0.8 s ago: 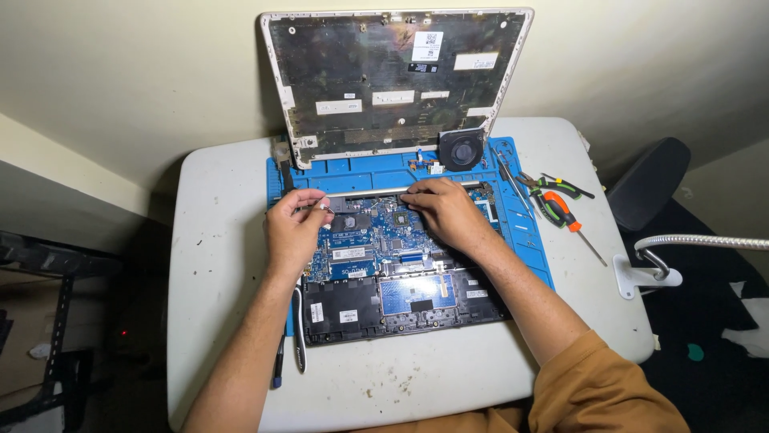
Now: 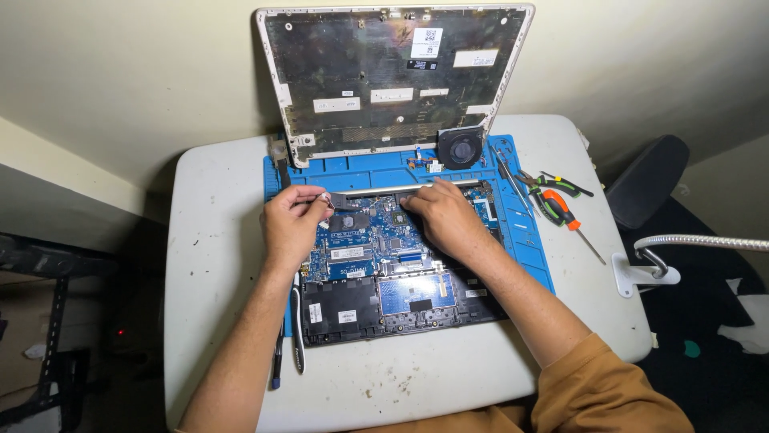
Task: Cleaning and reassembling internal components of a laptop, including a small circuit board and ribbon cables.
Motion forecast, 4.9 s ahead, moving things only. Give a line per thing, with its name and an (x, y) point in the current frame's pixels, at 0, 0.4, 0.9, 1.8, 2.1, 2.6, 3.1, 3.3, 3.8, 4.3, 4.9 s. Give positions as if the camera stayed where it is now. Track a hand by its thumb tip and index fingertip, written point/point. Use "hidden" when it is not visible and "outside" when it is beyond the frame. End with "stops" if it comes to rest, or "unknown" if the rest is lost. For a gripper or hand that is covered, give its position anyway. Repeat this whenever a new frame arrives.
black speaker bar with wire and white connector: (364, 200) (364, 199) (361, 201) (355, 199) (353, 202) (350, 203) (343, 205) (342, 205) (340, 205) (349, 205) (349, 205)
left hand: (324, 201)/(323, 191) (321, 200)/(316, 190) (318, 202)/(317, 191) (315, 215)/(323, 209) (314, 218)/(318, 212) (315, 217)/(316, 219) (314, 218)/(316, 218) (315, 217)/(317, 218) (316, 216)/(317, 215) (313, 219)/(317, 221) (316, 220)/(319, 224)
right hand: (416, 206)/(404, 206) (435, 193)/(421, 186) (390, 200)/(389, 190) (370, 203)/(366, 202) (367, 206)/(363, 205) (365, 206)/(359, 209) (362, 207)/(352, 213) (359, 204)/(351, 210) (345, 208)/(342, 210) (351, 196)/(350, 191) (348, 210)/(348, 192)

